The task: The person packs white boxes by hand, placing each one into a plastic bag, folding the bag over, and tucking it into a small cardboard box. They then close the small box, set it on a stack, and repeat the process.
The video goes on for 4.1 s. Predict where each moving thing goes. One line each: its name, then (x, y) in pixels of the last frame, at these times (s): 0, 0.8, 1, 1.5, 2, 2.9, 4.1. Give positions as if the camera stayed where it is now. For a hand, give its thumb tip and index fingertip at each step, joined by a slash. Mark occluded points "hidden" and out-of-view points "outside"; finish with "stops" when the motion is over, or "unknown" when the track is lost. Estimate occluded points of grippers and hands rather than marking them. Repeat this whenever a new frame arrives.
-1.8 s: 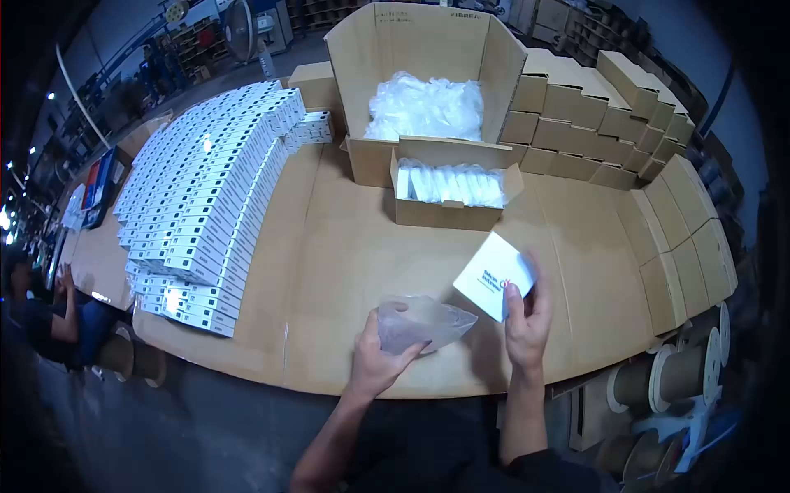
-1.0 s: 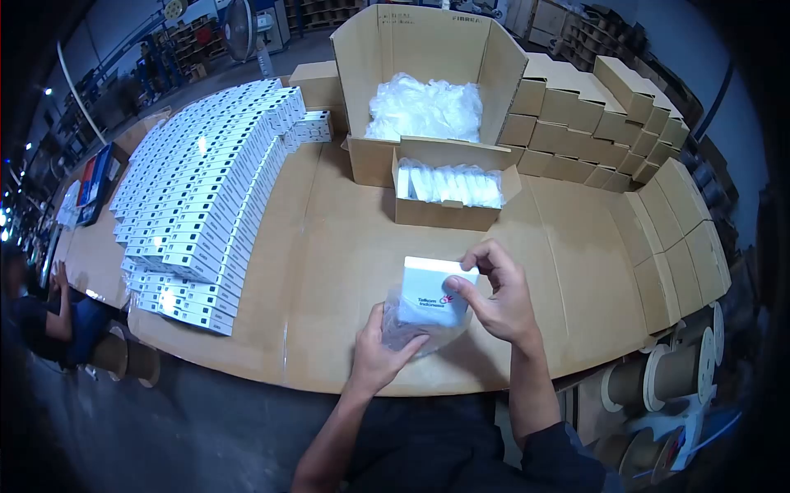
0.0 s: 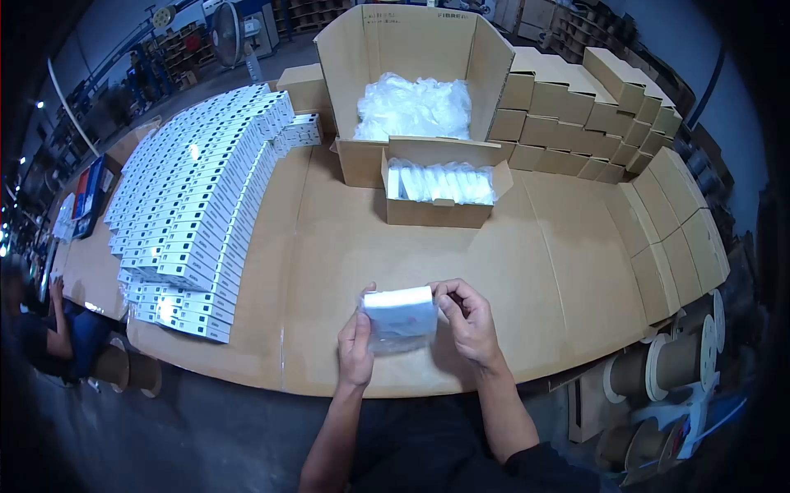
white box with logo: (400, 313) (409, 303) (412, 307) (411, 315) (405, 301) (404, 169) (403, 177)
clear plastic bag: (400, 323) (407, 302) (412, 307) (410, 311) (405, 302) (403, 169) (403, 176)
left hand: (356, 312)/(373, 291) (387, 308)/(372, 282) (391, 302)/(396, 295) (385, 297)/(377, 279) (393, 311)/(395, 296) (368, 202)/(365, 172) (359, 200)/(363, 170)
right hand: (438, 295)/(433, 297) (424, 307)/(423, 297) (429, 301)/(419, 295) (421, 332)/(414, 306) (424, 303)/(420, 283) (405, 193)/(409, 164) (380, 209)/(403, 176)

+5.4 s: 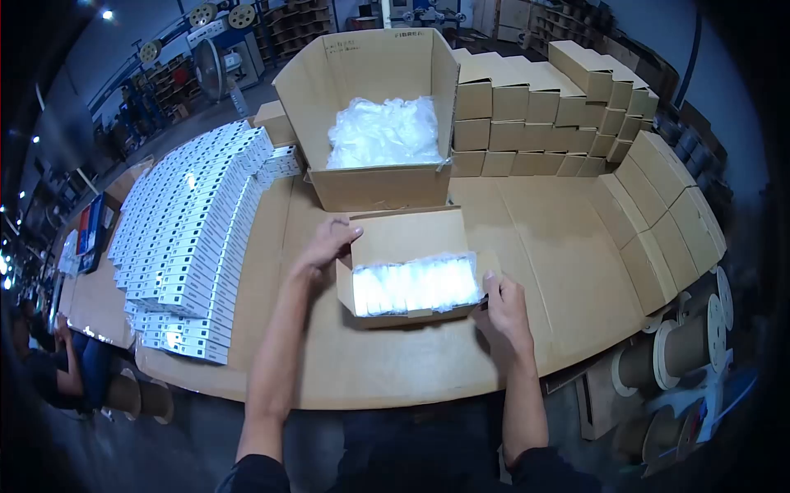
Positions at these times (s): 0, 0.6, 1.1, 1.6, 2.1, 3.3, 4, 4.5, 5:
left hand: (360, 229)/(350, 222) (397, 319)/(356, 255) (412, 305)/(373, 240) (405, 301)/(355, 261) (383, 307)/(370, 295) (405, 322)/(408, 302) (406, 319)/(400, 322) (407, 317)/(389, 302) (388, 331)/(358, 290)
right hand: (484, 274)/(487, 286) (436, 314)/(462, 270) (429, 314)/(453, 268) (418, 303)/(459, 264) (427, 325)/(439, 305) (461, 316)/(457, 301) (431, 315)/(436, 317) (428, 313)/(459, 292) (443, 317)/(483, 264)

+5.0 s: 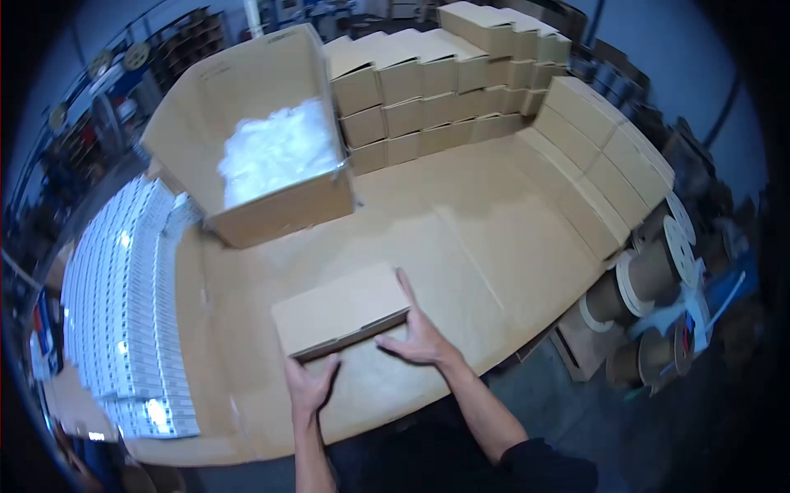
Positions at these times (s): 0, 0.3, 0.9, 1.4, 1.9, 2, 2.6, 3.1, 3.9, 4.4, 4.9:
small brown cardboard box: (342, 313) (412, 274) (545, 148) (548, 147) (557, 145) stops
small brown cardboard box: (475, 28) (475, 28) (475, 28) (475, 28) (475, 28) (475, 28) (475, 1) (480, 128) (352, 339) (328, 298) (315, 242)
left hand: (330, 362)/(287, 328) (369, 303)/(356, 262) (521, 134)/(520, 116) (524, 130)/(516, 121) (527, 65)/(521, 58) (500, 19)/(488, 17) outside (468, 104)/(466, 87) (299, 348)/(278, 317) (266, 290)/(259, 293) (258, 227)/(252, 229)
right hand: (379, 335)/(404, 269) (453, 304)/(480, 260) (571, 171)/(596, 164) (573, 169)/(596, 162) (549, 125)/(562, 114) (527, 87)/(544, 72) (477, 13)/outside (530, 143)/(563, 94) (392, 346)/(406, 293) (368, 300)/(353, 262) (334, 239)/(343, 200)

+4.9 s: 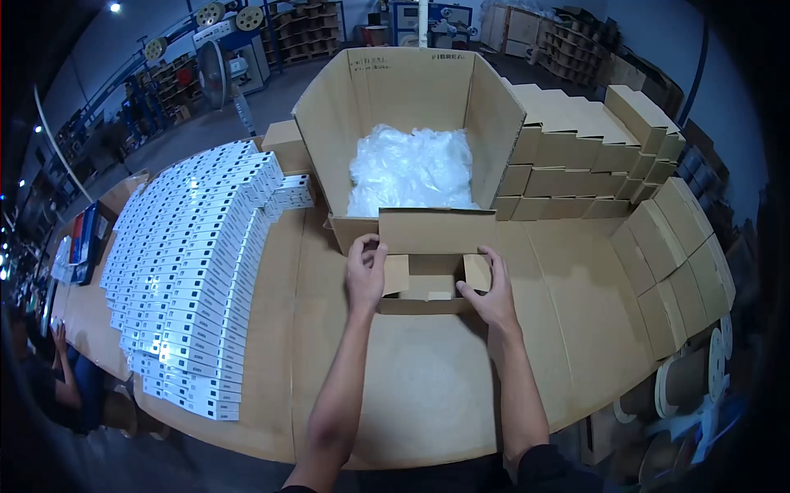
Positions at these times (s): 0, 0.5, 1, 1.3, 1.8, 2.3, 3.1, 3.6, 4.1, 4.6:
small brown cardboard box: (434, 277) (436, 274) (434, 272) (434, 269) stops
white box with logo: (295, 180) (295, 180) (295, 180) (295, 180) (295, 180) (295, 180) (294, 184) (279, 213) (460, 139) (450, 117)
left hand: (385, 246)/(377, 245) (398, 285)/(377, 279) (401, 286)/(379, 276) (380, 272)/(373, 270) (381, 272)/(376, 268) (302, 276)/(293, 265) (295, 210)/(294, 194) (277, 245)/(274, 226) (392, 181)/(399, 168) (392, 119)/(391, 107)
right hand: (463, 285)/(482, 249) (502, 263)/(504, 256) (506, 263)/(501, 260) (507, 261)/(501, 260) (505, 252)/(503, 250) (473, 249)/(476, 232) (325, 263)/(327, 232) (286, 226)/(288, 198) (449, 150)/(441, 145) (422, 152)/(435, 123)

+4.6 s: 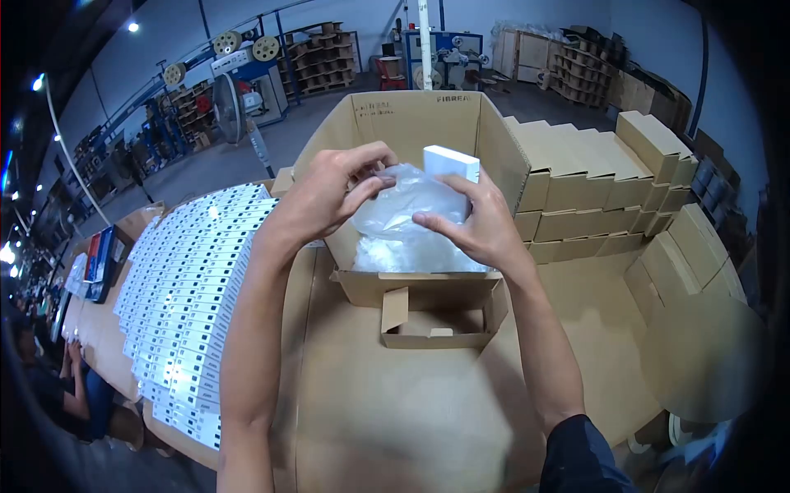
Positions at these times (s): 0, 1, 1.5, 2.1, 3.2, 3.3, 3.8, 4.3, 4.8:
white box with logo: (452, 173) (464, 439) (455, 451) (457, 457) (429, 456) (424, 457) (412, 458) (423, 442) (407, 429)
clear plastic bag: (407, 205) (414, 468) (419, 471) (418, 472) (426, 470) (426, 469) (424, 466) (419, 467) (410, 463)
left hand: (387, 185)/(387, 171) (367, 467)/(351, 468) (417, 460)/(414, 460) (410, 437)/(401, 426) (431, 478)/(411, 454) (430, 477)/(410, 453) (427, 474)/(409, 448) (424, 477)/(412, 451) (381, 447)/(394, 430)
right hand: (419, 217)/(434, 184) (448, 457)/(444, 458) (438, 465)/(438, 465) (445, 473)/(451, 467) (448, 460)/(450, 456) (445, 461)/(439, 462) (442, 460)/(423, 463) (451, 439)/(430, 428) (445, 444)/(443, 423)

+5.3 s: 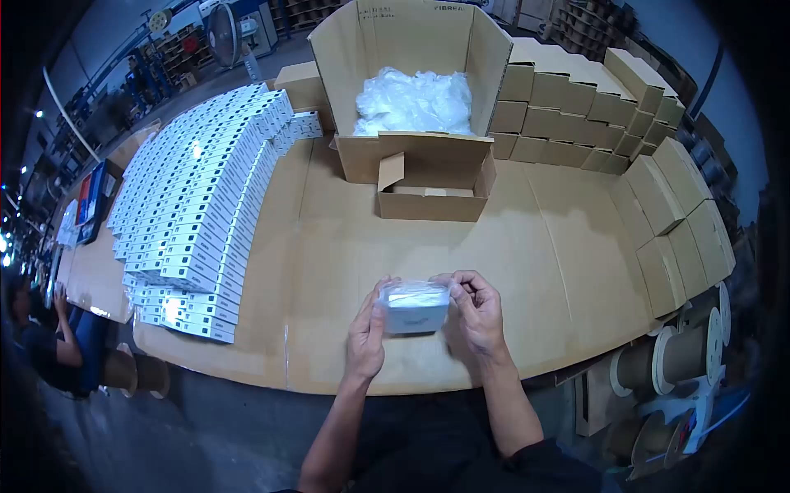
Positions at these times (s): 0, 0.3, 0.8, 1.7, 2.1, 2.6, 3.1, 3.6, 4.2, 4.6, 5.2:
white box with logo: (415, 307) (414, 303) (411, 303) (414, 302) (455, 195) (479, 173) (482, 185) stops
clear plastic bag: (415, 304) (414, 298) (411, 299) (414, 303) (453, 194) (478, 170) (482, 183) stops
white box with logo: (305, 118) (305, 118) (305, 118) (305, 118) (305, 118) (305, 118) (305, 118) (305, 118) (298, 119) (295, 128) (431, 68)
left hand: (377, 304)/(386, 281) (375, 300)/(379, 274) (385, 293)/(397, 292) (405, 314)/(407, 296) (392, 256)/(379, 215) (398, 227)/(389, 189) (399, 232)/(394, 194) (340, 218)/(326, 182) (308, 131)/(310, 112) (295, 137)/(294, 127) (392, 92)/(382, 85)
right hand: (450, 284)/(446, 281) (427, 304)/(433, 275) (454, 285)/(446, 280) (434, 309)/(435, 287) (477, 223)/(480, 214) (483, 181)/(489, 176) (483, 188)/(488, 190) (454, 194)/(465, 167) (340, 177)/(340, 150) (332, 174)/(329, 143) (431, 80)/(416, 82)

